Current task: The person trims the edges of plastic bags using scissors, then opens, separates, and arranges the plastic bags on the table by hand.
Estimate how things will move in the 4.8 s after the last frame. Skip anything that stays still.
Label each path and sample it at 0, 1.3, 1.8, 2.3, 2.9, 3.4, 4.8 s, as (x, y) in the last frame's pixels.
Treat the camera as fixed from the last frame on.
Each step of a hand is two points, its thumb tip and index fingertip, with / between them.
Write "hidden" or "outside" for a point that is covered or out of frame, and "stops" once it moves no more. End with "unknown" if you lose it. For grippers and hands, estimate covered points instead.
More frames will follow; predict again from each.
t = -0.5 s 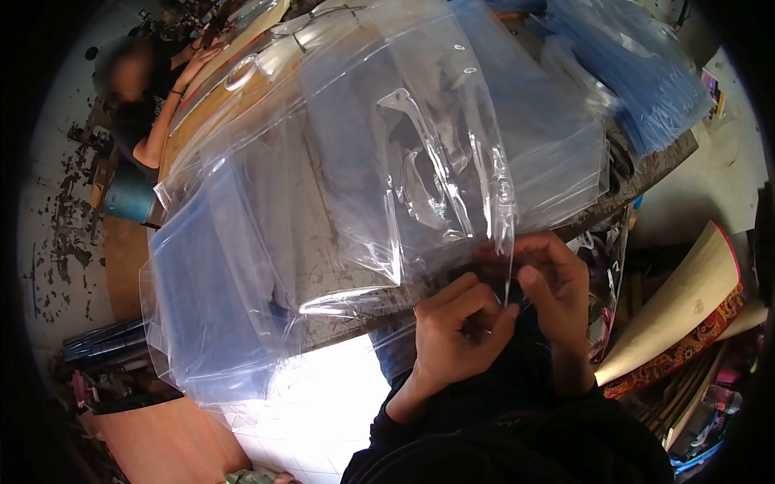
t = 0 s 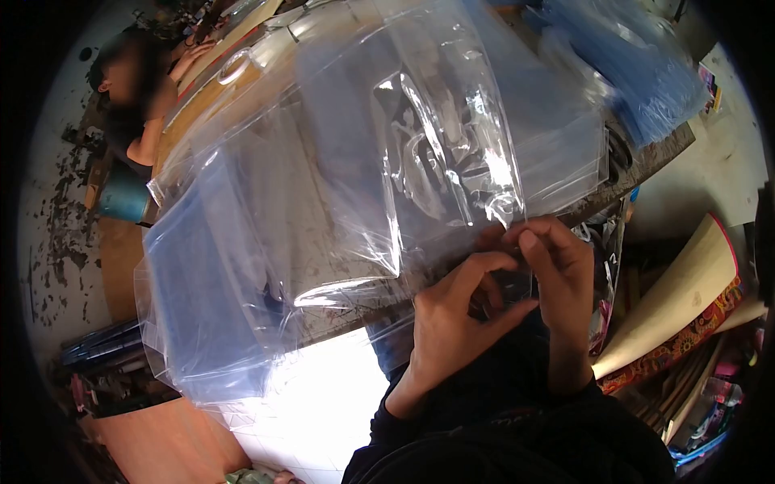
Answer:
clear plastic bag: (387, 181) (398, 194) (393, 202) (63, 390) (387, 214) (378, 217) (350, 178)
left hand: (522, 303)/(507, 271) (356, 351)/(336, 320) (344, 351)/(308, 345) unknown
right hand: (522, 237)/(511, 234) (554, 224)/(535, 216) (554, 225)/(535, 215) (341, 411)/(310, 351) (535, 254)/(512, 236) (514, 266)/(509, 245) (569, 225)/(553, 228)

